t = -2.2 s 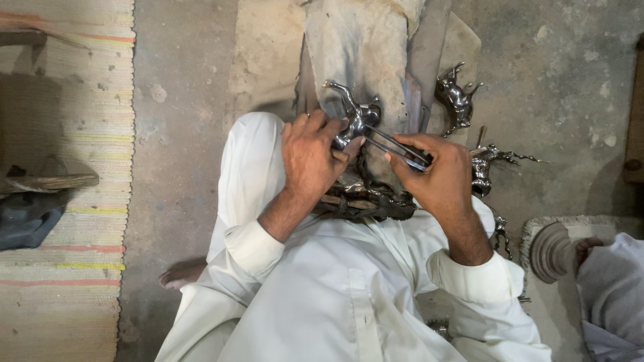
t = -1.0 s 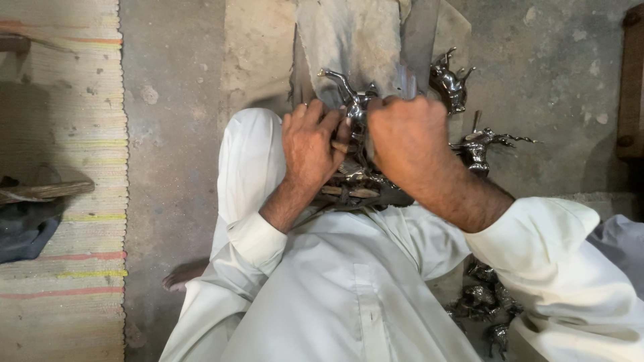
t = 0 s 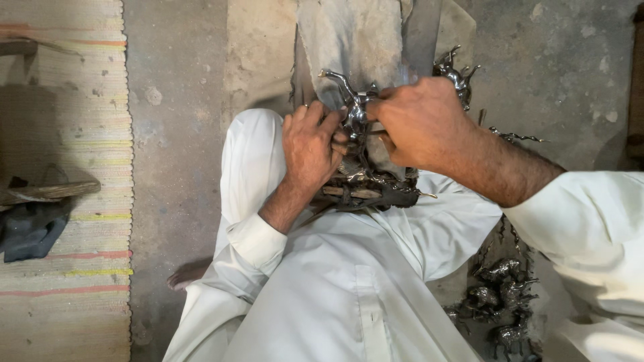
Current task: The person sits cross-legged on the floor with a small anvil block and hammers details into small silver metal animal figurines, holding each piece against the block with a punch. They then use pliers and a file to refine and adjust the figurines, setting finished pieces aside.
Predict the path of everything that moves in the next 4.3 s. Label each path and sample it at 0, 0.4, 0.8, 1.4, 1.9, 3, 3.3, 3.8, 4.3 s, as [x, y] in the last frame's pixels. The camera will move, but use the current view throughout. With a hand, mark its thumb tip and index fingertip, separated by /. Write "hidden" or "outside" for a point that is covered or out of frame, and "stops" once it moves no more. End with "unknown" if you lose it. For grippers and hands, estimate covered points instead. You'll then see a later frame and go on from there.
silver antelope figurine with twisted horns: [357, 126] [356, 126] [351, 159] [360, 117] [364, 117] [358, 124] [356, 124] [359, 122] [362, 120]
dark metal tweezer-like pliers: [373, 96] [367, 94] [392, 114] [422, 138] [407, 114] [389, 93] [385, 94] [389, 94] [399, 87]
short brown stick-like punch: [339, 149] [341, 152] [338, 148] [353, 145] [357, 138] [350, 142] [346, 141] [350, 142] [355, 142]
left hand: [338, 137]/[343, 112] [341, 141]/[343, 113] [334, 136]/[338, 119] [365, 126]/[355, 95] [368, 119]/[359, 94] [353, 136]/[366, 97] [349, 135]/[364, 97] [352, 138]/[366, 98] [349, 129]/[362, 84]
right hand: [395, 138]/[388, 120] [392, 118]/[380, 111] [368, 125]/[365, 120] [415, 149]/[418, 130] [397, 126]/[397, 101] [410, 89]/[388, 85] [412, 91]/[388, 89] [409, 89]/[390, 85] [396, 100]/[397, 86]

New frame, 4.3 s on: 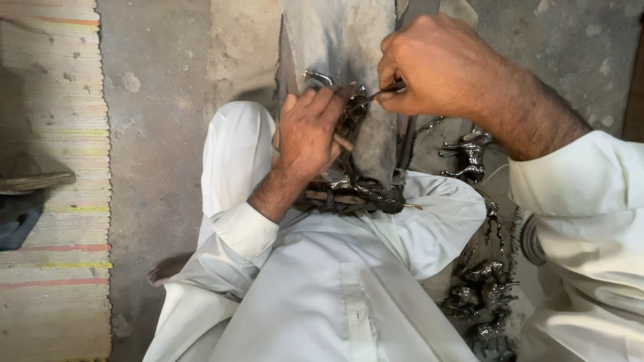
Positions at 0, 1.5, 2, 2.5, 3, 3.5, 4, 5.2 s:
silver antelope figurine with twisted horns: [351, 121] [355, 124] [355, 124] [354, 128] [352, 128] [346, 115] [330, 118] [311, 145]
dark metal tweezer-like pliers: [390, 88] [381, 106] [384, 104] [400, 98] [375, 101] [435, 122] [430, 157] [373, 132]
short brown stick-like punch: [343, 143] [355, 142] [353, 142] [354, 146] [348, 144] [353, 189] [334, 214] [237, 179]
left hand: [337, 128]/[352, 83] [363, 139]/[369, 100] [357, 137]/[366, 101] [355, 136]/[367, 102] [348, 140]/[363, 101] [362, 169]/[375, 141] [361, 217]/[358, 175] [241, 148]/[249, 148]
right hand: [387, 102]/[389, 86] [412, 108]/[399, 105] [409, 105]/[397, 103] [408, 112]/[395, 97] [415, 104]/[390, 97] [424, 135]/[426, 110] [423, 177]/[433, 152] [371, 138]/[370, 118]

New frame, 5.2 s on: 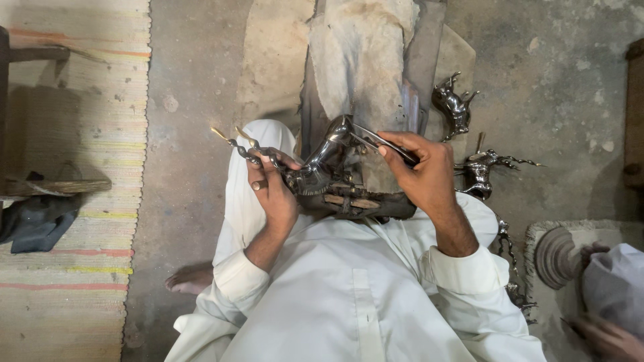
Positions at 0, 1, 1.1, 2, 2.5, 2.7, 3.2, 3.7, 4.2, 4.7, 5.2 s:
dark metal tweezer-like pliers: [384, 144] [384, 133] [384, 132] [370, 123] [361, 124] [361, 128] [370, 142] [369, 144] [364, 136] [369, 139] [374, 152]
right hand: [383, 149]/[381, 132] [379, 136]/[378, 121] [381, 134]/[377, 119] [378, 128]/[374, 122] [368, 129]/[364, 123] [362, 133]/[363, 126] [366, 148]/[367, 139] [371, 151]/[368, 145] [395, 143]/[377, 141] [373, 137]/[363, 123] [370, 165]/[370, 146]

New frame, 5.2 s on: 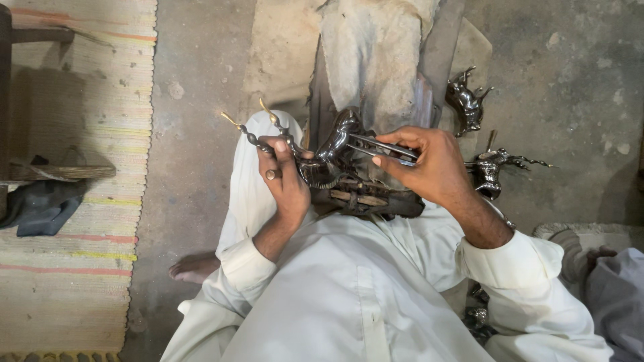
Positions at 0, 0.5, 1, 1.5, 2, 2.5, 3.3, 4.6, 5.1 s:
silver antelope figurine with twisted horns: [335, 148] [337, 147] [336, 146] [336, 146] [337, 147] [338, 144] [335, 144] [364, 129] [362, 135]
dark metal tweezer-like pliers: [383, 148] [368, 141] [371, 140] [365, 148] [360, 157] [370, 149] hidden [448, 126] [421, 102]
short brown stick-like punch: [273, 175] [271, 174] [272, 175] [272, 173] [273, 176] [273, 173] [271, 170] [377, 201] [323, 208]
left hand: [280, 143]/[286, 145] [279, 143]/[285, 145] [279, 144]/[287, 145] [278, 142]/[284, 143] [280, 145]/[286, 145] [279, 145]/[285, 145] [278, 142]/[285, 143] [391, 198]/[395, 178] [340, 189]/[339, 179]
right hand: [378, 161]/[379, 141] [377, 153]/[365, 135] [372, 154]/[367, 132] [372, 159]/[368, 148] [373, 161]/[372, 158] [380, 159]/[363, 144] [386, 145]/[375, 133] [448, 131]/[448, 119] [413, 121]/[425, 94]

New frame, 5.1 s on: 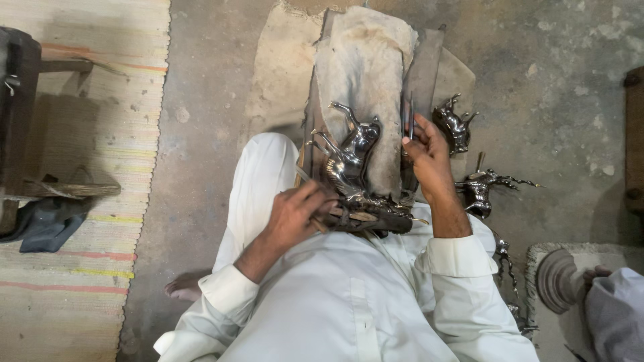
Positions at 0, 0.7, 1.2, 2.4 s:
silver antelope figurine with twisted horns: [354, 155] [356, 150] [306, 131] [368, 147]
short brown stick-like punch: [318, 225] [373, 215] [223, 154] [407, 212]
left hand: [334, 206]/[333, 197] [376, 219]/[378, 196] [240, 139]/[247, 137] [406, 203]/[413, 187]
right hand: [404, 143]/[415, 118] [432, 164]/[427, 156] [422, 177]/[416, 171] [453, 197]/[457, 173]

